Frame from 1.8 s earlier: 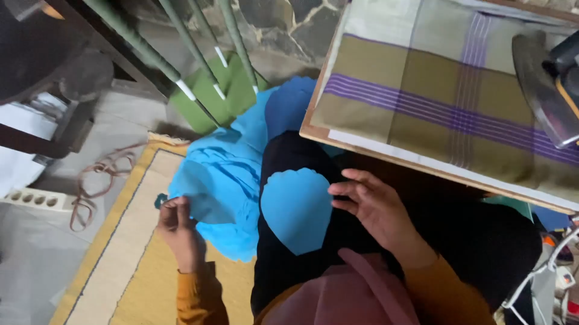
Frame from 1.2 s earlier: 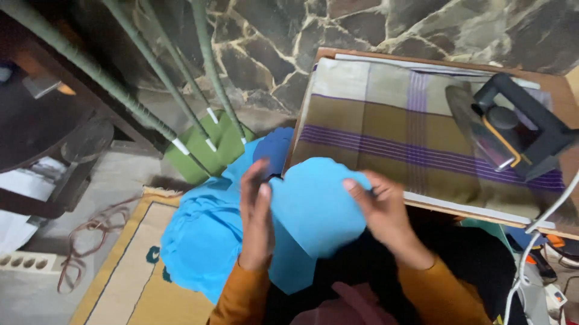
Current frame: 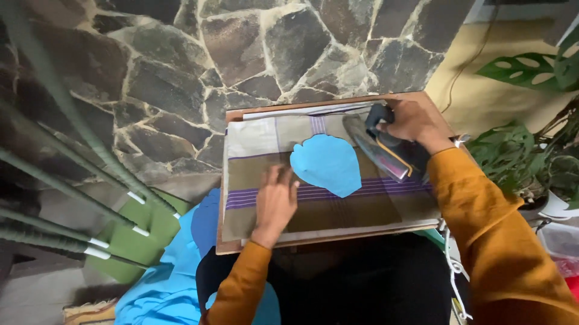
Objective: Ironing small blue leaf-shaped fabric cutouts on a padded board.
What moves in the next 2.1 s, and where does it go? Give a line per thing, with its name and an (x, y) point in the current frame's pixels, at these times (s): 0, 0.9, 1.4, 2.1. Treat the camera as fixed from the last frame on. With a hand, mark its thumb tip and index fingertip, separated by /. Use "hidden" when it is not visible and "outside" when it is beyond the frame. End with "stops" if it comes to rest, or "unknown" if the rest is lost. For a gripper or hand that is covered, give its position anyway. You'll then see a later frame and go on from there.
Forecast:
dark gray electric iron: (389, 144) (313, 155) (333, 196) (331, 188)
left hand: (296, 183)/(292, 170) (288, 201)/(273, 185) (279, 204)/(262, 186) (281, 202)/(261, 184)
right hand: (380, 129)/(386, 109) (284, 141)/(301, 130) (309, 187)/(329, 173) (303, 183)/(322, 168)

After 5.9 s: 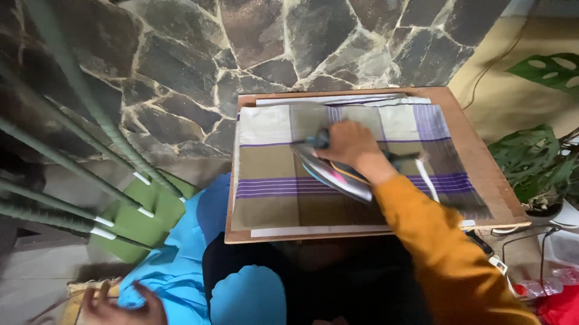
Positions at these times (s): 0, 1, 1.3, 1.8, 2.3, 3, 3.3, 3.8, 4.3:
light blue leaf-shaped fabric cutout: (318, 174) (318, 174) (318, 174) (318, 174) (318, 174) (318, 174) (318, 174) (318, 174) (356, 152)
dark gray electric iron: (339, 167) (334, 162) (328, 152) (351, 167) (366, 166) (381, 161) (362, 165) (348, 173) (422, 159)
left hand: (133, 285)/(97, 290) (277, 166)/(274, 143) (278, 165)/(273, 141) (300, 168)/(297, 146) (318, 189)/(319, 164) (320, 186)/(317, 164) (316, 177)/(308, 174) (290, 158)/(290, 159) (354, 170)/(350, 148)
right hand: (320, 153)/(333, 147) (307, 148)/(328, 137) (304, 137)/(324, 127) (328, 153)/(350, 143) (342, 150)/(362, 138) (356, 145)/(377, 137) (338, 153)/(356, 144) (320, 162)/(337, 152) (401, 139)/(427, 133)

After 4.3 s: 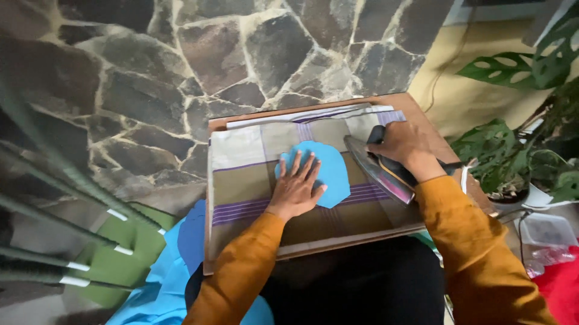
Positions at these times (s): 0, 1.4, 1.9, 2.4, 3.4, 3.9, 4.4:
light blue leaf-shaped fabric cutout: (317, 173) (311, 174) (286, 136) (324, 169) (316, 188) stops
dark gray electric iron: (389, 165) (384, 166) (383, 166) (386, 164) (311, 174) (325, 199) (312, 170)
left hand: (324, 186)/(318, 164) (282, 162)/(275, 161) (276, 117)/(276, 92) (352, 204)/(350, 179) (266, 178)/(260, 160) stops
right hand: (366, 149)/(390, 139) (364, 149)/(385, 141) (362, 150)/(384, 142) (366, 148)/(388, 138) (289, 162)/(310, 149) (300, 186)/(320, 171) (290, 157)/(309, 145)

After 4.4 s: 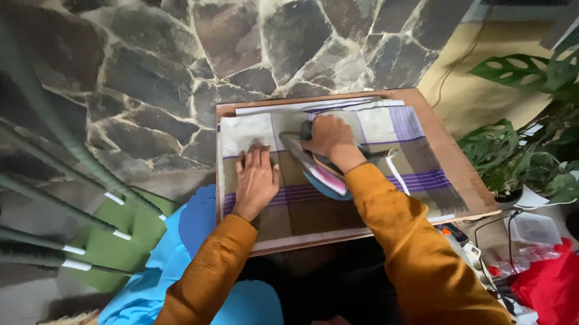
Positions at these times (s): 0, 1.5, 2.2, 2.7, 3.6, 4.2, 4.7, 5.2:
light blue leaf-shaped fabric cutout: (325, 183) (325, 183) (336, 166) (313, 138) (344, 168) (330, 165) stops
dark gray electric iron: (323, 158) (355, 146) (385, 152) (411, 155) (415, 149) (384, 165) (357, 183) (366, 187)
left hand: (275, 165)/(269, 147) (313, 185)/(305, 162) (309, 151)/(297, 145) (288, 115)/(283, 114) (393, 184)/(378, 174) (297, 201)/(293, 182) (264, 171)/(273, 160) (254, 168)/(265, 163)
right hand: (302, 144)/(321, 133) (341, 131)/(359, 122) (366, 133)/(387, 126) (397, 134)/(418, 128) (399, 132)/(424, 127) (361, 164)/(381, 150) (333, 192)/(341, 175) (350, 202)/(353, 185)

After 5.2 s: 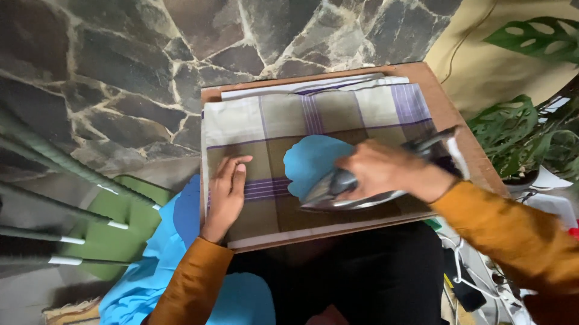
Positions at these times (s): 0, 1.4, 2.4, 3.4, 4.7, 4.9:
light blue leaf-shaped fabric cutout: (315, 162) (315, 162) (315, 162) (315, 162) (315, 162) (330, 174)
dark gray electric iron: (362, 182) (342, 162) (350, 191) (349, 188) (363, 129) (379, 126)
left hand: (239, 165)/(252, 158) (243, 170)/(252, 161) (232, 167)/(246, 160) (232, 166)/(245, 159) (323, 179)/(296, 154) (297, 162)/(278, 142)
right hand: (343, 199)/(348, 180) (315, 167)/(335, 150) (326, 206)/(333, 191) (320, 211)/(346, 195) (343, 123)/(362, 106) (358, 115)/(379, 97)

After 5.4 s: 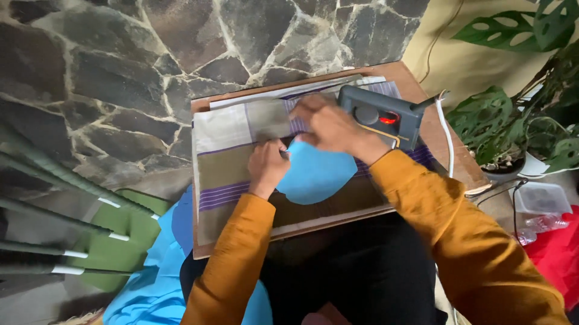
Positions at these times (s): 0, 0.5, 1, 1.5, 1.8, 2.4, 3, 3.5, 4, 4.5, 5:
light blue leaf-shaped fabric cutout: (316, 172) (240, 205) outside outside outside outside stops
left hand: (286, 155)/(283, 153) (232, 177)/(229, 141) outside outside outside outside outside outside outside outside outside
right hand: (290, 136)/(292, 112) (274, 157)/(264, 145) (195, 292)/(195, 279) (223, 302)/(230, 285) (228, 303)/(239, 289) (244, 296)/(247, 275) (280, 280)/(286, 264) (290, 281)/(293, 264) (293, 282)/(297, 263) (297, 286)/(299, 265) (302, 288)/(305, 268)

